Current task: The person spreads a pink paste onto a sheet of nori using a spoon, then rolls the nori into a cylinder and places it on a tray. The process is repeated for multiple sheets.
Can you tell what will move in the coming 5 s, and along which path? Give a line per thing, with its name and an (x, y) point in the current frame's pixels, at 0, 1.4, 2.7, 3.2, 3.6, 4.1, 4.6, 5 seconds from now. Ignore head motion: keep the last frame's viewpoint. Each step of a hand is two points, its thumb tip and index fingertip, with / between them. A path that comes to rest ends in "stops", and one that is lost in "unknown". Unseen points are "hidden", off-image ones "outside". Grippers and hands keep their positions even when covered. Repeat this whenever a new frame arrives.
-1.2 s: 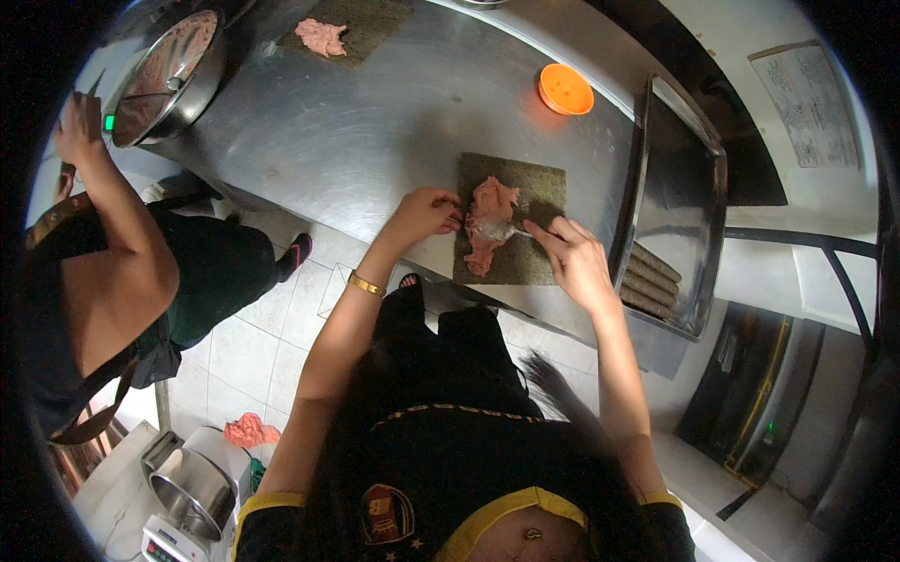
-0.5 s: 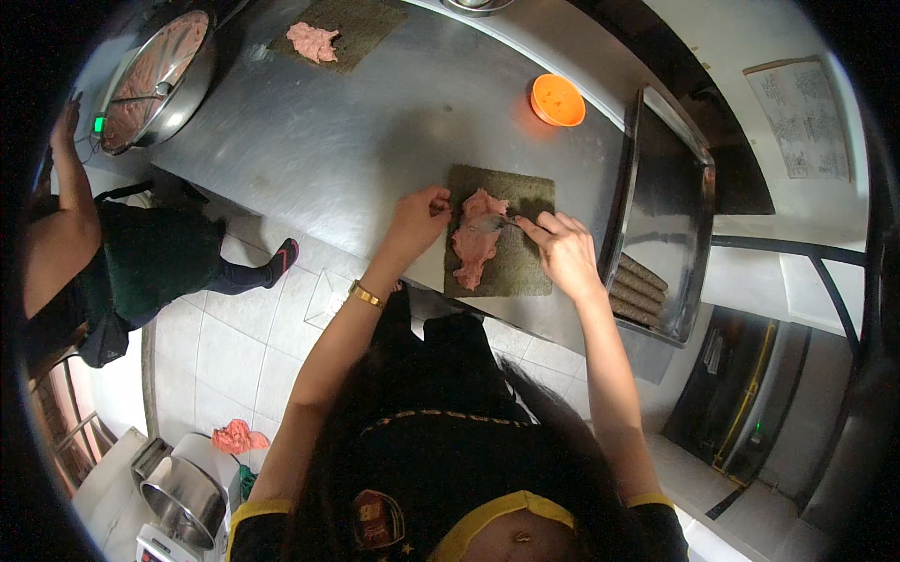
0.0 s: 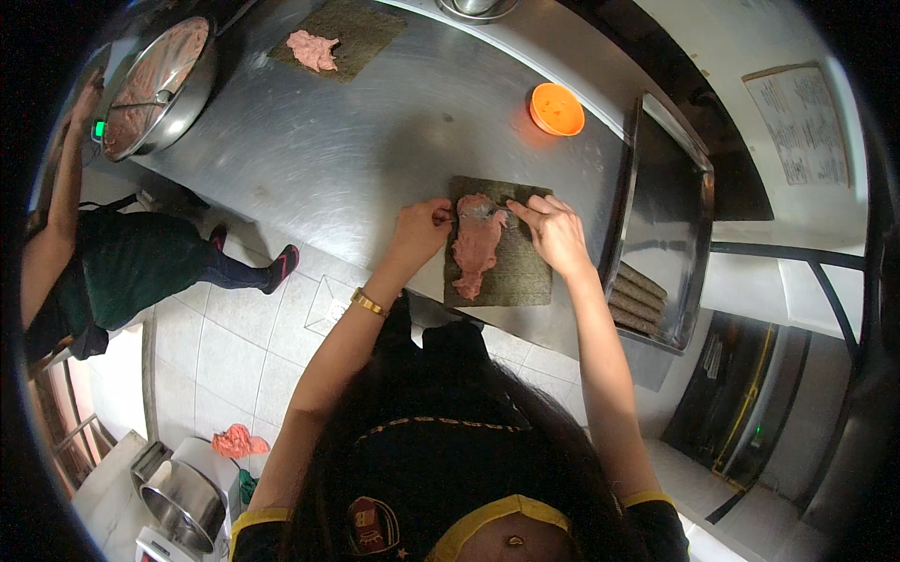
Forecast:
metal spoon: (491, 208) (495, 217) (492, 193) (509, 216) (503, 194) (515, 216) (482, 251) (498, 232)
left hand: (446, 222)/(447, 203) (443, 218)/(442, 201) (442, 209)/(443, 195) (444, 210)/(444, 195) (438, 208)/(439, 192) (418, 240)/(422, 227) (425, 271)/(426, 258) (429, 247)/(427, 237)
right hand: (533, 224)/(514, 205) (531, 236)/(515, 212) (528, 207)/(510, 191) (549, 239)/(532, 216) (538, 216)/(523, 194) (553, 233)/(535, 213) (517, 265)/(502, 245) (536, 243)/(525, 233)

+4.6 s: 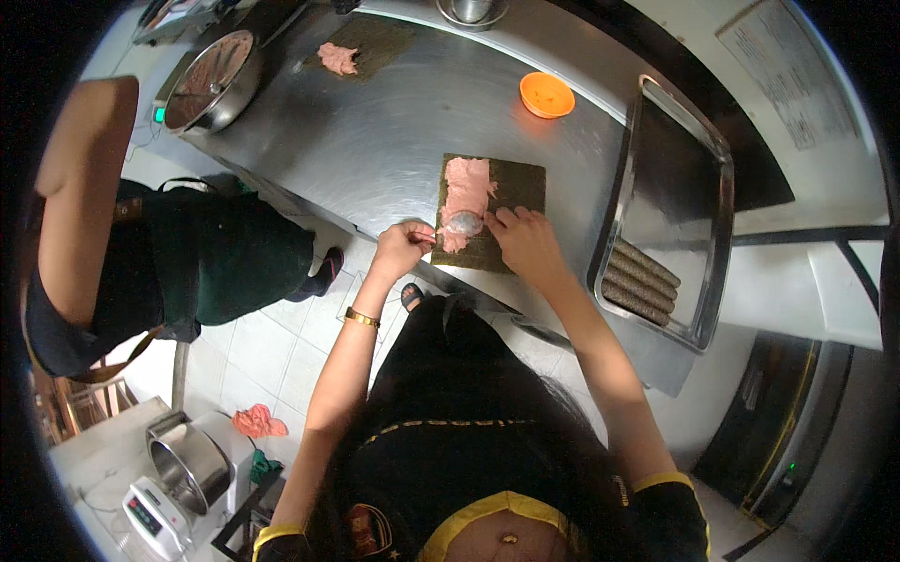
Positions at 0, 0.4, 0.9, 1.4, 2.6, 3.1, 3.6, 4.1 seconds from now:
metal spoon: (472, 222) (492, 208) (485, 238) (492, 258) (474, 225) (472, 247) (471, 204) (484, 167)
left hand: (427, 247)/(429, 235) (430, 223)/(430, 215) (437, 203)/(438, 198) (436, 203)/(438, 197) (430, 241)/(435, 235) (426, 229)/(436, 220) (427, 223)/(433, 208) (428, 216)/(432, 198)
right hand: (507, 236)/(493, 217) (527, 218)/(519, 210) (522, 248)/(506, 237) (526, 273)/(513, 253) (504, 236)/(495, 220) (507, 252)/(496, 244) (508, 214)/(493, 203) (513, 183)/(503, 170)

